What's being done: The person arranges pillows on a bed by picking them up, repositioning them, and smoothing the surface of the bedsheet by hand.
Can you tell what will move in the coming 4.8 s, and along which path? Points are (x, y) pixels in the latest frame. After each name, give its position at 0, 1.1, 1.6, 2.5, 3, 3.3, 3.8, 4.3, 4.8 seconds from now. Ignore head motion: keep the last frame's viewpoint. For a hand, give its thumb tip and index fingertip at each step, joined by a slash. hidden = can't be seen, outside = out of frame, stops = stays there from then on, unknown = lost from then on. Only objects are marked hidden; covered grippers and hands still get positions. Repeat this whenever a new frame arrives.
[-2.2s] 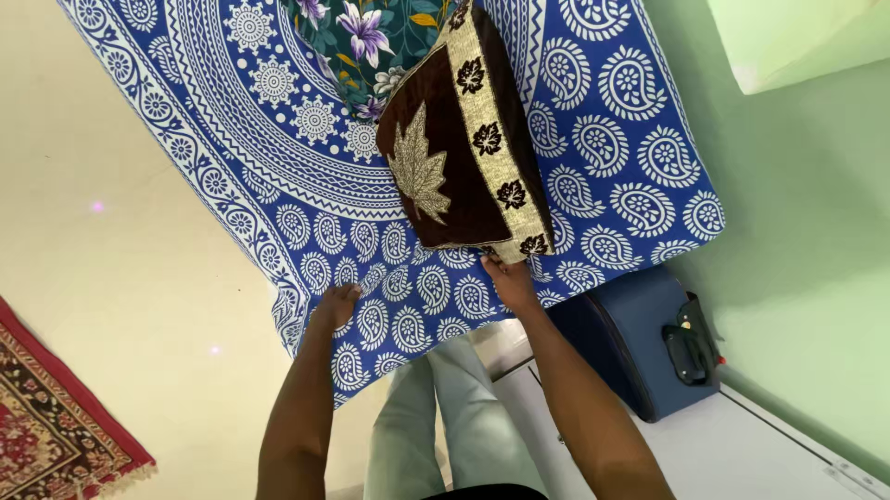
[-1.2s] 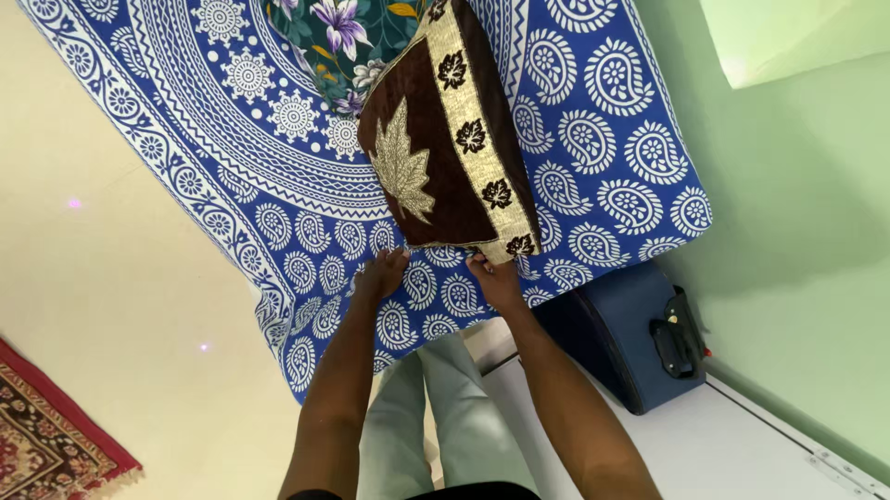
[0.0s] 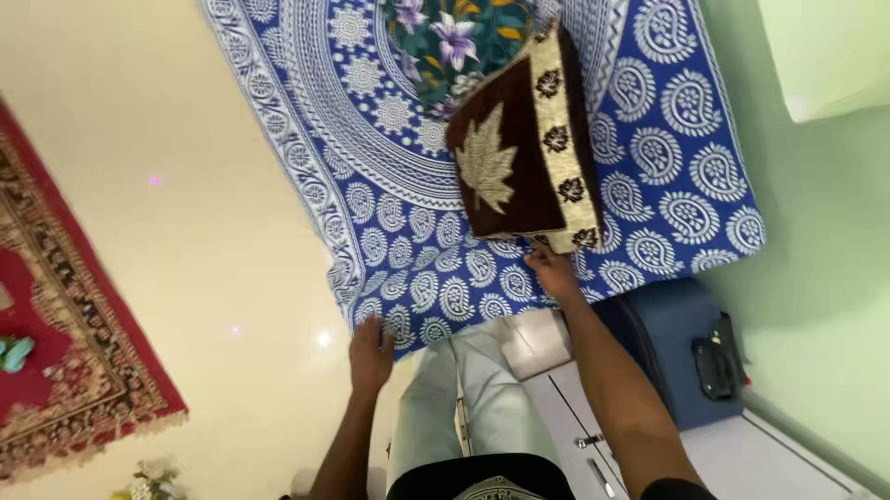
brown cushion with gold leaf: (524, 150) (508, 127) (537, 95) stops
left hand: (390, 332)/(379, 320) (358, 401)/(356, 395) (345, 393)/(349, 387) (189, 387)/(198, 388) (190, 249)/(205, 248) (139, 188)/(155, 195) (27, 133)/(46, 142) outside outside
right hand: (524, 260)/(530, 248) (547, 182)/(584, 170) (532, 228)/(571, 226) (323, 243)/(336, 238) (332, 240)/(340, 243) (318, 228)/(324, 228) (250, 119)/(262, 126) (201, 33)/(212, 43) outside

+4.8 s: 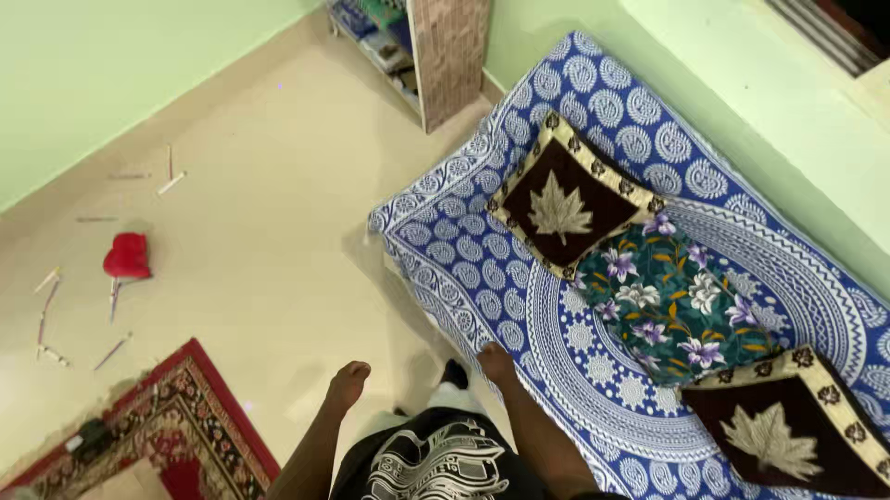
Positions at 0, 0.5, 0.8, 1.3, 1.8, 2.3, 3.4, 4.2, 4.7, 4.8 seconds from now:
blue and white patterned bedsheet: (633, 306) (633, 306) (633, 306) (633, 306) (488, 228) (488, 234) (479, 247) (487, 238) (491, 222) (491, 223)
left hand: (373, 362)/(374, 362) (351, 243)/(351, 242) (364, 186)/(366, 181) (437, 171)/(450, 156) (450, 166)/(464, 156) (451, 167)/(465, 157) (500, 200)/(497, 194) (430, 174)/(438, 170) stops
right hand: (474, 345)/(480, 345) (429, 252)/(428, 253) (410, 221)/(410, 220) (419, 218)/(416, 219) (458, 188)/(460, 188) (427, 213)/(433, 216) (419, 232)/(417, 231) (395, 251)/(395, 251) (381, 258)/(381, 259) (379, 260)/(378, 260)

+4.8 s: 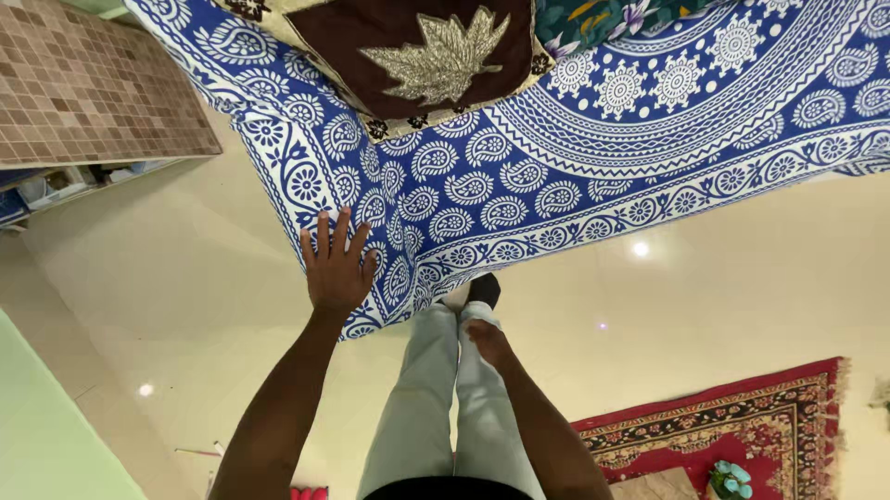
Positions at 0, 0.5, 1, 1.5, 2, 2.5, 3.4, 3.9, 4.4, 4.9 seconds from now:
blue and white patterned bedsheet: (480, 167) (472, 165) (473, 174) (426, 180) (425, 181) (421, 181) (427, 183) (437, 174) (429, 175) (422, 167)
left hand: (373, 251)/(364, 226) (368, 259)/(360, 233) (364, 269)/(357, 244) (338, 329)/(349, 329) (346, 350)/(346, 346) (352, 360)/(347, 363) (362, 374)/(360, 367) (359, 370)/(360, 360) (360, 369)/(359, 361) (369, 368)/(370, 365)
right hand: (463, 326)/(460, 322) (460, 337)/(455, 333) (434, 309)/(442, 297) (320, 262)/(354, 228) (310, 245)/(340, 207) (311, 244)/(340, 204) (296, 248)/(328, 194) (350, 258)/(385, 224) (392, 225)/(390, 217) (401, 223)/(399, 215)

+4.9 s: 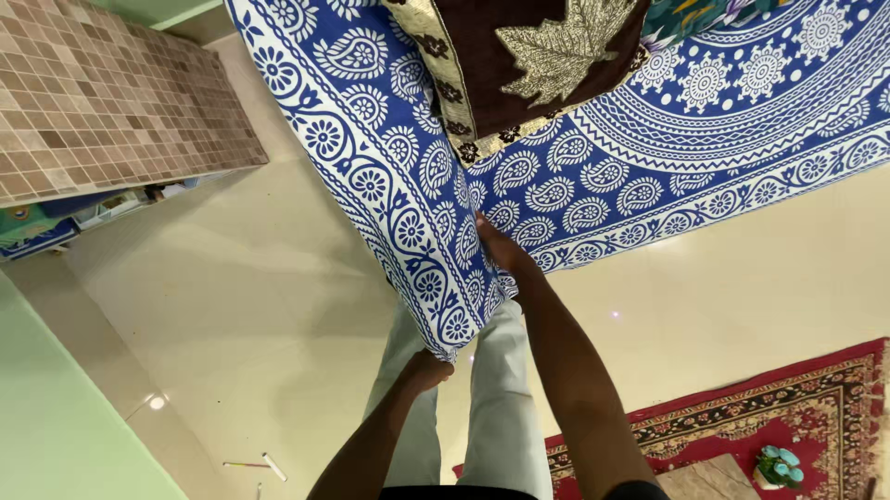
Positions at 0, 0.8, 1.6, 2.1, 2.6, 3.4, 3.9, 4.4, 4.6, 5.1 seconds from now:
blue and white patterned bedsheet: (521, 160) (521, 165) (513, 167) (504, 166) (508, 161) (500, 150) (504, 153) (515, 141) (514, 140) (507, 138)
left hand: (447, 370)/(446, 367) (457, 334)/(438, 362) (459, 273)/(454, 297) (455, 268)/(452, 288) (489, 264)/(487, 247) (486, 275)/(488, 251) (477, 273)/(476, 248) (305, 109)/(306, 105) (301, 93)/(291, 109) (292, 70)/(261, 61)
right hand: (483, 219)/(474, 209) (495, 206)/(487, 220) (526, 261)/(517, 267) (512, 268)/(520, 275) (506, 243)/(502, 237) (500, 250)/(487, 245) (480, 213)/(484, 204) (388, 234)/(408, 193) (389, 227)/(408, 189) (408, 207)/(438, 179)

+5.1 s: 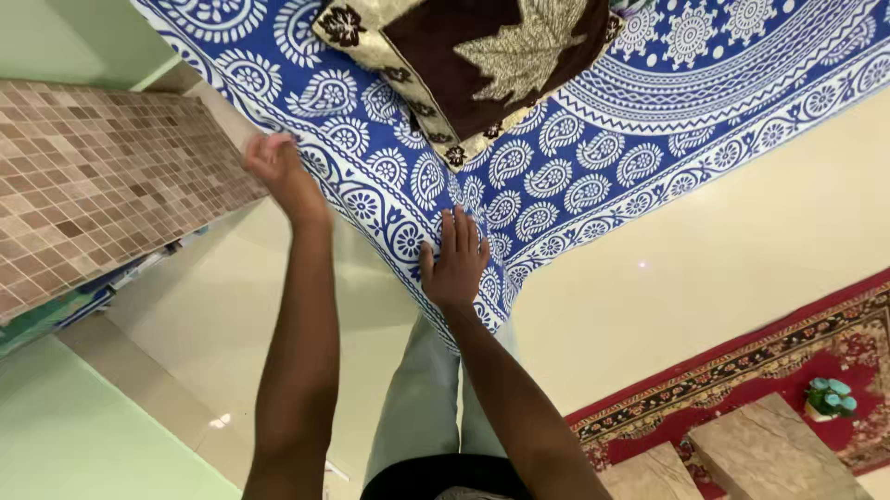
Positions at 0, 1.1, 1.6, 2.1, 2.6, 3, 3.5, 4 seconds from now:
blue and white patterned bedsheet: (508, 160) (537, 66) (490, 39) outside outside outside (503, 34) (520, 83)
left hand: (292, 139)/(261, 135) (321, 128)/(284, 108) (323, 127)/(304, 106) (139, 24)/(156, 15) outside outside (229, 140)/(235, 131) (309, 190)/(311, 188)
right hand: (425, 245)/(448, 213) (402, 253)/(438, 217) (403, 254)/(438, 217) (410, 257)/(444, 223) (411, 257)/(444, 222) (408, 256)/(443, 221) (401, 258)/(435, 223) (401, 254)/(437, 219)

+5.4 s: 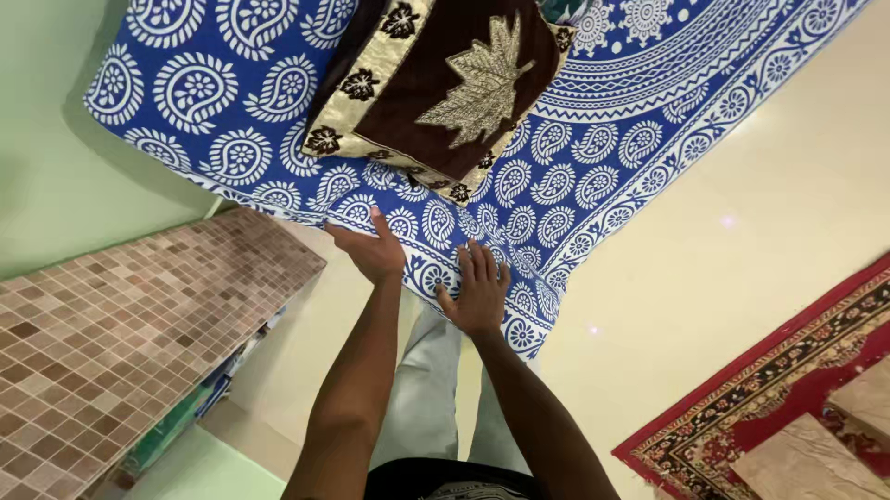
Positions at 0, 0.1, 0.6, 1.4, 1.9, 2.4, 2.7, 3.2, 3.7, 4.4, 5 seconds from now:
blue and white patterned bedsheet: (487, 181) (488, 173) (515, 177) (584, 84) stops
left hand: (372, 209)/(321, 226) (368, 205)/(316, 222) (366, 190)/(314, 210) (487, 351)/(463, 319) (516, 480)/(511, 460) (530, 499)/(524, 485) outside outside outside outside outside
right hand: (440, 285)/(465, 248) (450, 269)/(467, 239) (536, 237)/(515, 238) (659, 434)/(649, 435) (614, 483)/(605, 463) outside outside/(800, 479) outside outside outside unknown

